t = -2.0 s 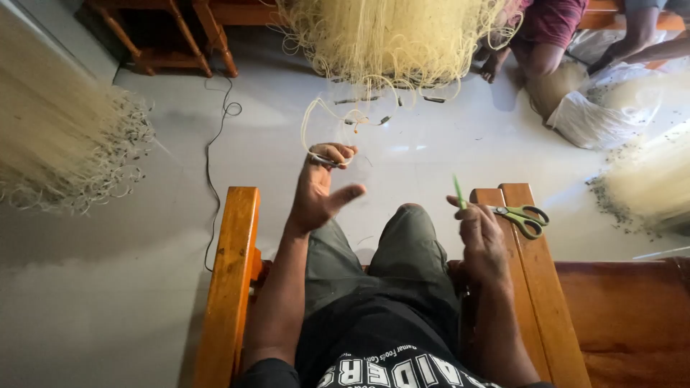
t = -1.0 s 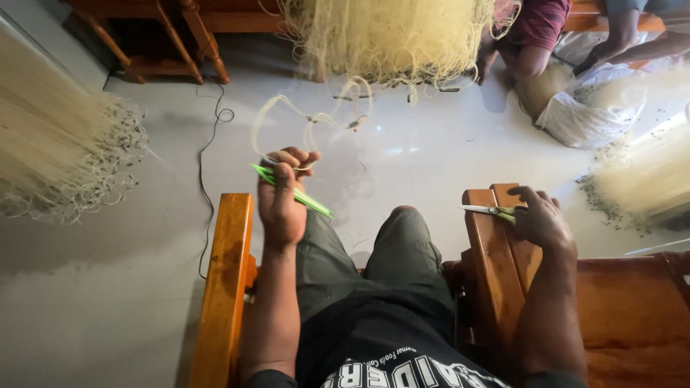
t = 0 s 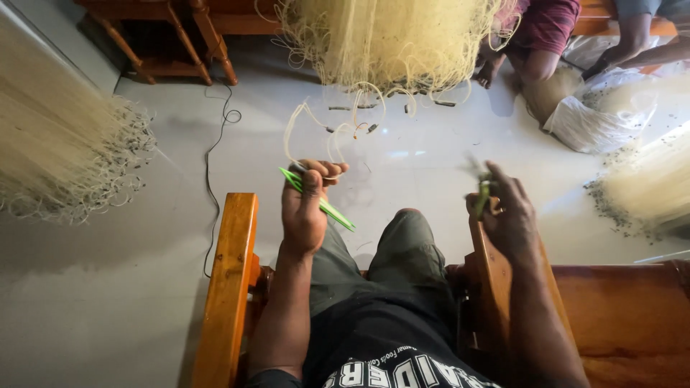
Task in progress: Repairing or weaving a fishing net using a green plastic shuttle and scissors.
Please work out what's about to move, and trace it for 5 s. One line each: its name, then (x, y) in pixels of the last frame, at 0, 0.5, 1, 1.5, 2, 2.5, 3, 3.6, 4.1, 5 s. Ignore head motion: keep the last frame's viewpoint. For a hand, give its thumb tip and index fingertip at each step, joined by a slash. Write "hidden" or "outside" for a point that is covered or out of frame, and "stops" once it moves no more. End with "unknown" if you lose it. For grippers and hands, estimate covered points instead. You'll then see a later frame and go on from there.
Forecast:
green plastic netting shuttle: (317, 199) (335, 207) (342, 209) (326, 200) (302, 192) (293, 192) (293, 193) (381, 188) (477, 165) (584, 153)
green-handled scissors: (482, 190) (416, 178) (411, 179) (458, 173) (499, 211) (497, 220) (502, 227) (569, 235) stops
yellowish fishing net with weighted line: (383, 50) (381, 47) (382, 48) (395, 47) (404, 46) (396, 44) (390, 42) (392, 37) (393, 36) (415, 33)
left hand: (311, 173)/(324, 176) (334, 180)/(345, 183) (343, 182)/(355, 184) (313, 170)/(325, 172) (281, 160)/(291, 155) (270, 159)/(279, 157) (272, 161)/(279, 157) (390, 170)/(393, 166) (413, 165)/(419, 170) (333, 148)/(332, 138)
right hand: (473, 199)/(487, 162) (428, 184)/(420, 161) (425, 183)/(414, 160) (468, 193)/(468, 167) (512, 222)/(508, 214) (516, 228)/(511, 219) (528, 245)/(530, 251) (398, 204)/(397, 190) (448, 176)/(427, 163) (539, 138)/(515, 133)

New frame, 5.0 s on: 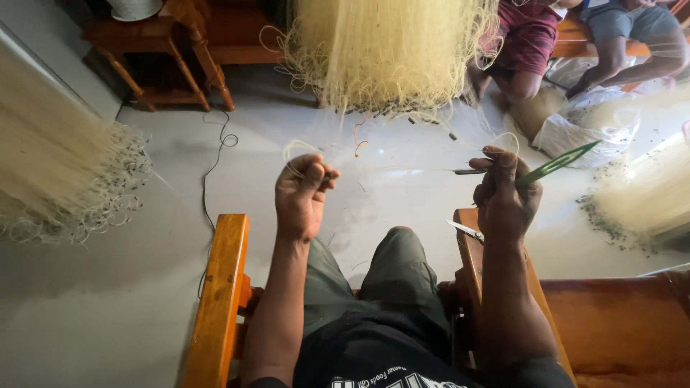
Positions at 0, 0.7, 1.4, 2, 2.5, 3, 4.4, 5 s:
green plastic netting shuttle: (551, 167) (544, 207) (539, 168) (480, 184) (485, 192) (581, 211) (465, 186) (527, 183)
yellowish fishing net with weighted line: (390, 63) (386, 59) (387, 58) (406, 54) (404, 58) (401, 53) (393, 55) (398, 47)
left hand: (320, 168)/(318, 159) (425, 143)/(442, 129) (304, 177)/(304, 168) (397, 196)/(403, 194) (412, 206)/(388, 195) (331, 108)/(332, 96) (409, 198)/(400, 194) (366, 126)/(374, 118)
right hand: (509, 154)/(488, 151) (497, 191)/(474, 182) (494, 160)/(481, 157) (453, 186)/(424, 184) (435, 195)/(422, 194) (520, 189)/(498, 196) (439, 193)/(417, 181) (467, 179)/(460, 171)

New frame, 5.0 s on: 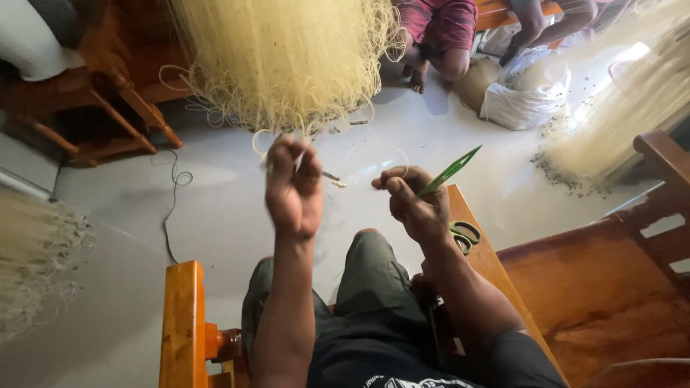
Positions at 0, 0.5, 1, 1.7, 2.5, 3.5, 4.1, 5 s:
green plastic netting shuttle: (447, 174) (434, 171) (450, 156) (495, 228) (487, 146) (443, 209) (493, 197) (509, 185)
yellowish fishing net with weighted line: (289, 69) (296, 69) (280, 76) (267, 75) (282, 75) (273, 80) (279, 73) (287, 79)
left hand: (280, 152)/(287, 141) (251, 204)/(254, 194) (278, 206)/(270, 204) (358, 152)/(358, 141) (286, 198)/(286, 190) (213, 302)/(181, 304) (199, 175)/(197, 166) (162, 134)/(154, 128)
right hand: (392, 182)/(385, 174) (382, 181)/(379, 173) (402, 162)/(402, 149) (432, 214)/(411, 204) (444, 141)/(434, 142) (389, 210)/(383, 209) (426, 183)/(422, 179) (467, 160)/(466, 159)

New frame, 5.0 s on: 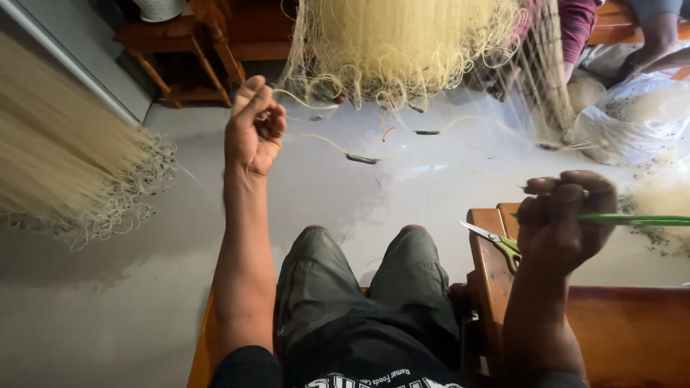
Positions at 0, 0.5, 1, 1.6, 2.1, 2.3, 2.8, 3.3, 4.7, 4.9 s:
green plastic netting shuttle: (615, 219) (618, 216) (638, 210) (579, 201) (580, 197) (578, 198) (535, 156) (448, 117) (554, 161) (552, 174)
yellowish fishing net with weighted line: (399, 58) (393, 64) (378, 71) (375, 68) (387, 63) (390, 64) (400, 68) (390, 67) (386, 59) (386, 61)
left hand: (266, 89)/(259, 82) (298, 113)/(312, 116) (259, 136)/(254, 141) (238, 75)/(221, 72) (199, 44)/(180, 66) (204, 56)/(171, 60) (352, 90)/(353, 99) (381, 107)/(385, 100) (358, 160)/(362, 162) (408, 161)/(449, 182)
right hand: (570, 180)/(569, 179) (584, 177)/(586, 176) (625, 174)/(636, 168) (650, 160)/(655, 158) (634, 165)/(624, 175) (634, 161)/(619, 172) (485, 159)/(493, 140) (388, 129)/(393, 121) (502, 170)/(506, 142) (494, 182)/(501, 150)

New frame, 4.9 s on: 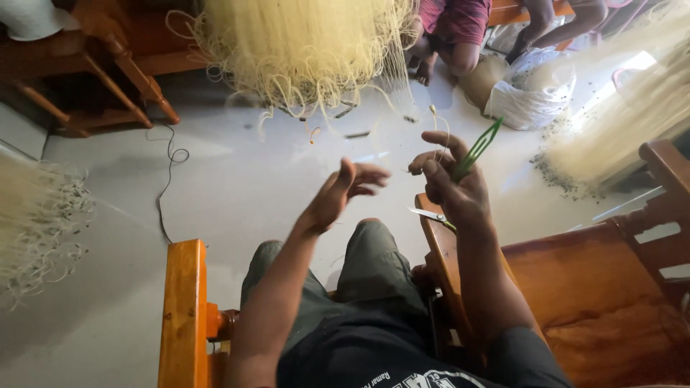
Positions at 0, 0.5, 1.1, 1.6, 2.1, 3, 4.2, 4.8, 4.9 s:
green plastic netting shuttle: (475, 151) (462, 148) (464, 151) (471, 145) (447, 177) (449, 208) (406, 202) (396, 210) (395, 211)
green-handled scissors: (443, 221) (443, 221) (443, 221) (443, 221) (443, 221) (433, 217) (319, 197) (337, 210) (338, 210)
yellowish fishing net with weighted line: (302, 60) (311, 61) (311, 64) (300, 68) (293, 65) (293, 67) (310, 88) (294, 90) (292, 89)
left hand: (345, 159)/(388, 172) (285, 151)/(283, 141) (269, 179)/(267, 173) (288, 184)/(296, 186) (200, 196)/(170, 176) (273, 180)/(276, 174) (309, 209)/(293, 216) (322, 214)/(306, 220) (320, 215)/(304, 220)
right hand: (427, 166)/(428, 135) (414, 162)/(418, 136) (414, 164)/(420, 136) (423, 155)/(434, 126) (442, 196)/(446, 197) (456, 234)/(460, 219) (410, 204)/(391, 176) (406, 207)/(381, 179) (405, 208)/(380, 183)

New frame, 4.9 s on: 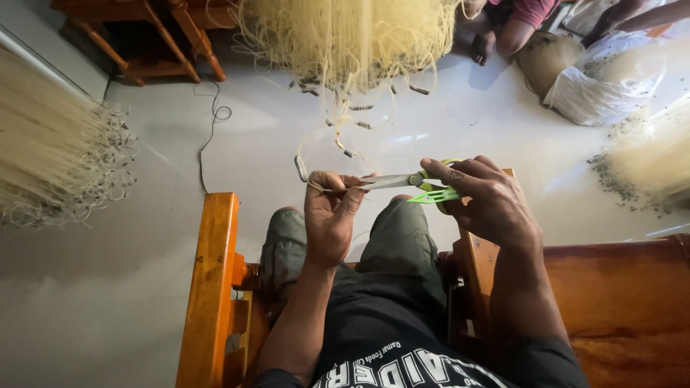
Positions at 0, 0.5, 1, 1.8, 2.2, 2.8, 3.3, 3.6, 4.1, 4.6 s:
green plastic netting shuttle: (436, 196) (446, 190) (442, 194) (452, 201) (457, 196) (459, 207) (443, 202) (434, 202) stops
green-handled scissors: (416, 180) (413, 181) (410, 187) (399, 186) (402, 192) (400, 218) (403, 197) (400, 194) (395, 194) (394, 192)
yellowish fishing net with weighted line: (345, 50) (349, 49) (355, 48) (358, 55) (358, 52) (345, 41) (349, 39) (352, 43) (358, 50) (361, 54)
left hand: (357, 189)/(339, 192) (356, 188)/(336, 190) (358, 187)/(340, 189) (353, 190)/(344, 191) (311, 187)/(318, 188) (316, 186)/(310, 182) (336, 179)/(325, 177) (340, 182)/(330, 183) (348, 188)/(338, 188) (346, 194)/(336, 193)
right hand: (446, 194)/(424, 164) (456, 186)/(437, 157) (451, 189)/(431, 156) (443, 187)/(432, 163) (446, 186)/(436, 156) (440, 198)/(426, 167) (435, 198)/(421, 164) (427, 201)/(414, 164) (428, 199)/(414, 166) (431, 193)/(414, 167)

